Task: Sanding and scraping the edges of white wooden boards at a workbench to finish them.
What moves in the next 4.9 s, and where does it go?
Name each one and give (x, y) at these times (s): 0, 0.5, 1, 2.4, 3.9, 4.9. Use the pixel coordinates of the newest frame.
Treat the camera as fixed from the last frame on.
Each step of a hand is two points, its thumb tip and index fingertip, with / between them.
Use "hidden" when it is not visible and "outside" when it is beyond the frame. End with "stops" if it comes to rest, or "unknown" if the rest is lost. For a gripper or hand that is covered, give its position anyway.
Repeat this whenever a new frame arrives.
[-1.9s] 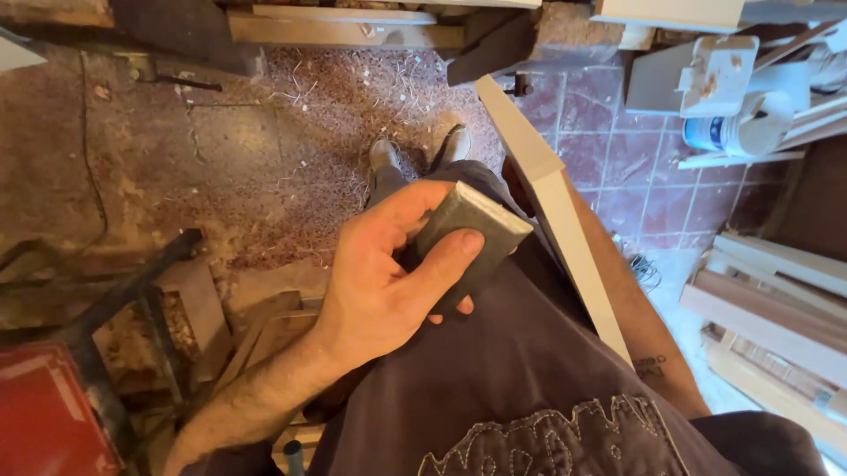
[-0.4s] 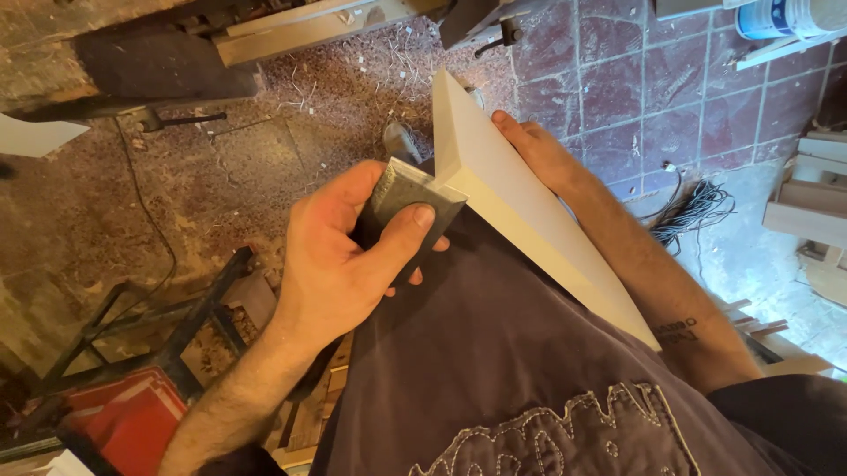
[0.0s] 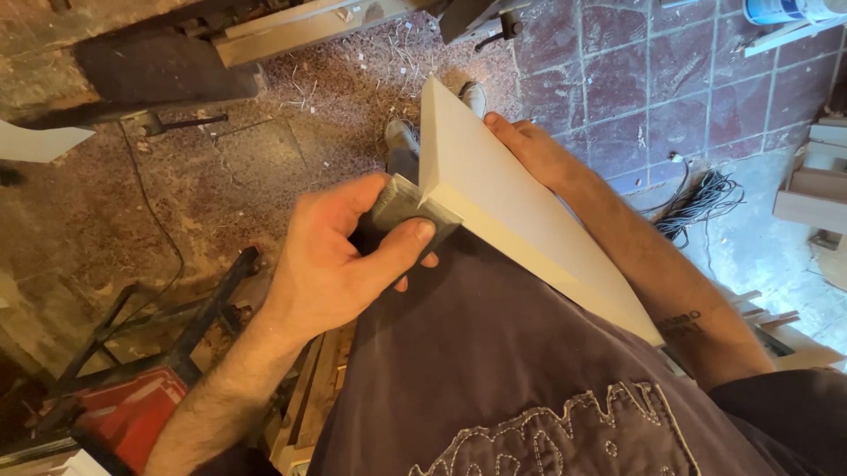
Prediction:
wide steel chisel with wooden handle: (404, 222) (408, 229) (390, 245) (399, 244) (369, 250) (352, 264)
white wooden board: (523, 212) (521, 215) (527, 216) (523, 221) (551, 176) hidden
left hand: (425, 224)/(415, 236) (428, 244)/(425, 239) (401, 240)/(415, 231) (408, 242)/(421, 238) (401, 275)/(399, 252) (356, 253)/(382, 243)
right hand: (487, 116)/(490, 167) (487, 117)/(492, 168) (487, 119)/(491, 170) (490, 119)/(503, 175) (563, 40)/(605, 93) unknown

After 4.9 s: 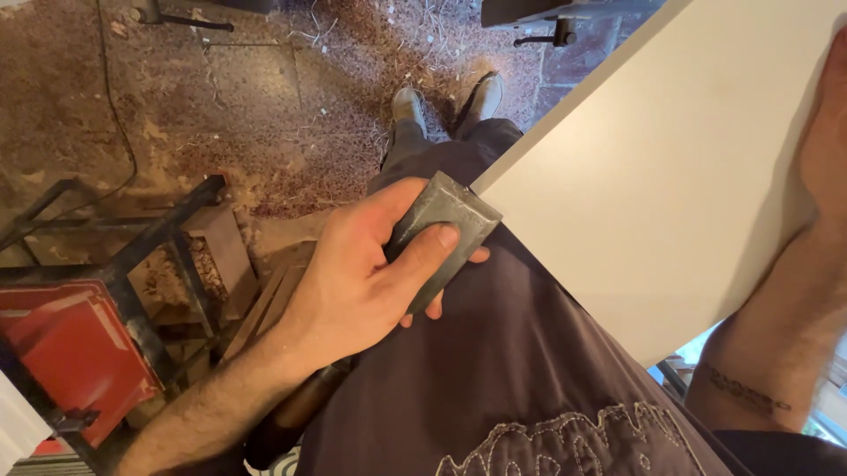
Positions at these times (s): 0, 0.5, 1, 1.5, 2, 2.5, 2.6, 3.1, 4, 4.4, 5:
wide steel chisel with wooden handle: (438, 238) (430, 235) (420, 239) (455, 175) outside (331, 156) (401, 189) (461, 203) (470, 210) (492, 194) (432, 115)
white wooden board: hidden hidden (630, 173) (633, 158) (637, 185) (646, 167) (607, 176) (553, 195) (545, 200) (552, 197) (533, 192)
left hand: (453, 229)/(469, 224) (443, 225)/(455, 221) (430, 231)/(401, 255) (474, 164)/(449, 200) unknown

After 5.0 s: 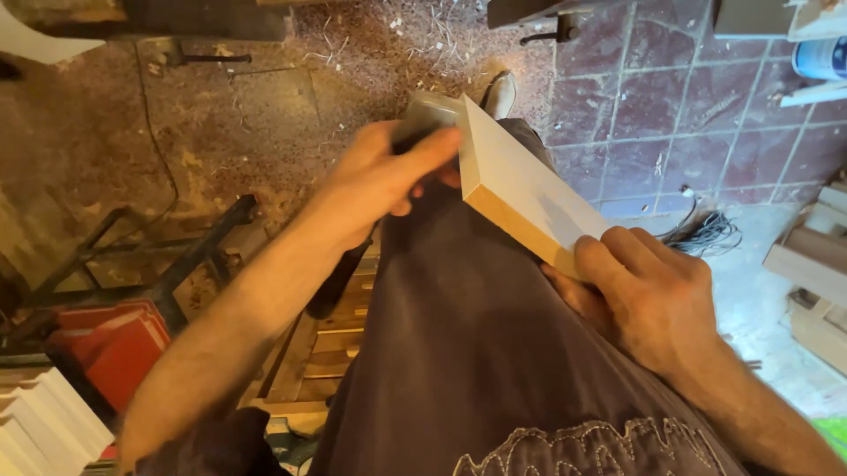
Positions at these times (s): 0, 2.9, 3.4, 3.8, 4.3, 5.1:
wide steel chisel with wooden handle: (423, 130) (434, 243) (447, 219) (444, 240) (463, 195) hidden
white wooden board: (529, 196) hidden (667, 165) (670, 163) (655, 158) (669, 151)
left hand: (458, 141)/(462, 141) (450, 233)/(399, 253) (468, 206)/(411, 230) (458, 224)/(411, 248) (483, 176)/(441, 197) unknown

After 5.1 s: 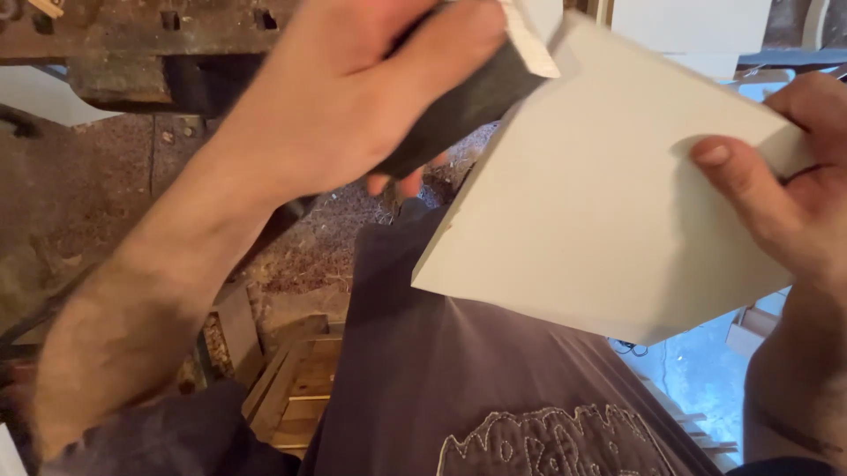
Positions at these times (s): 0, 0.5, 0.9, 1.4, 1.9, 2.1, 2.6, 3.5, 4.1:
wide steel chisel with wooden handle: (457, 99) (351, 231) (315, 229) (303, 289) (370, 237) (408, 221) (456, 230) (388, 265) (396, 250)
white wooden board: (602, 192) (673, 227) (623, 57) outside outside outside outside outside outside
white wooden board: (543, 16) (543, 16) (543, 16) (543, 16) (543, 16) (543, 16) (543, 16) (526, 143) (494, 152)
left hand: (489, 23)/(484, 65) (372, 220)/(399, 218) (327, 206)/(344, 211) (304, 263)/(322, 274) (374, 211)/(383, 226) (413, 194)/(421, 215) (458, 201)/(464, 218) (392, 246)/(388, 244) (403, 235)/(384, 254)
right hand: (703, 143)/(763, 145) outside/(829, 158) (772, 6)/(727, 41) outside outside outside outside (652, 6)/(684, 33) (622, 35)/(663, 53)

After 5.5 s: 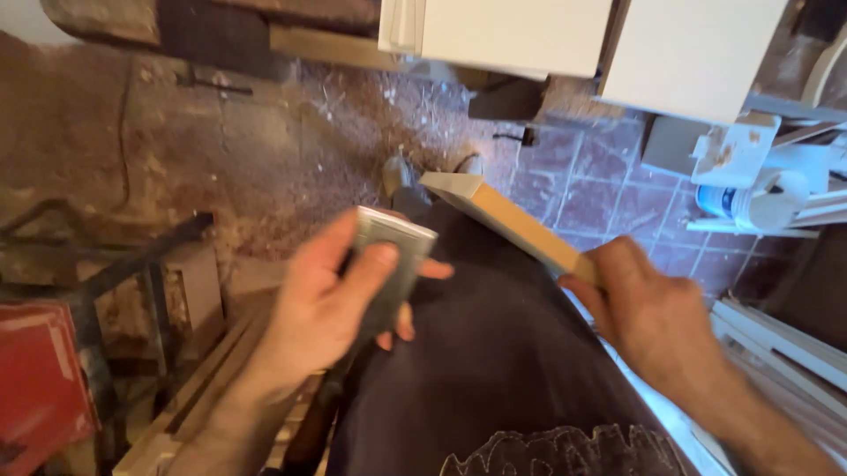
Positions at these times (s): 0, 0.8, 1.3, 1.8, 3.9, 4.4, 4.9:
wide steel chisel with wooden handle: (384, 271) (432, 262) (439, 255) (433, 259) (384, 303) (394, 293) (403, 293)
white wooden board: (516, 225) (503, 241) (503, 236) (497, 244) hidden hidden (609, 199)
left hand: (390, 248)/(409, 241) (450, 236)/(457, 245) (455, 229)/(461, 241) (455, 253)/(451, 270) (394, 294)/(407, 273) (404, 282)/(416, 271) (414, 279)/(404, 294)
right hand: (569, 284)/(602, 273) (545, 311)/(575, 301) (545, 305)/(576, 296) (532, 310)/(556, 289) unknown

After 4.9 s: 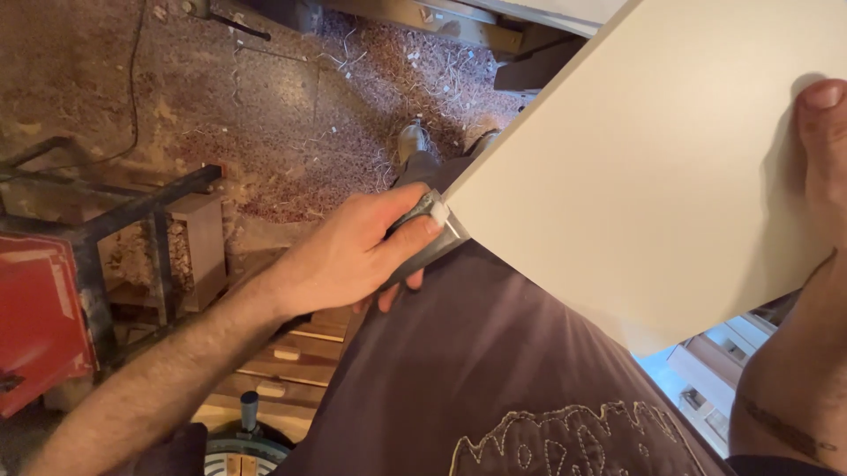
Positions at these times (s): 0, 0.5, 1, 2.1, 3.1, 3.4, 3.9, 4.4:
wide steel chisel with wooden handle: (423, 241) (445, 206) (549, 14) (428, 222) (438, 228) (437, 243) (369, 285) (378, 292)
white wooden board: (648, 172) (643, 178) (645, 183) (531, 219) (539, 217) (539, 221) (530, 244) (527, 262)
left hand: (438, 226)/(425, 242) (460, 188)/(414, 214) outside/(566, 26) (447, 209)/(468, 198) (456, 210)/(469, 202) (459, 225)/(469, 235) (408, 243)/(393, 260) (442, 301)/(370, 322)
right hand: (829, 88)/(807, 66) (807, 95)/outside (764, 124)/outside (575, 278)/(631, 285) (578, 277)/(632, 283) (579, 287)/(627, 282) (579, 329)/(604, 294) (575, 342)/(604, 310)

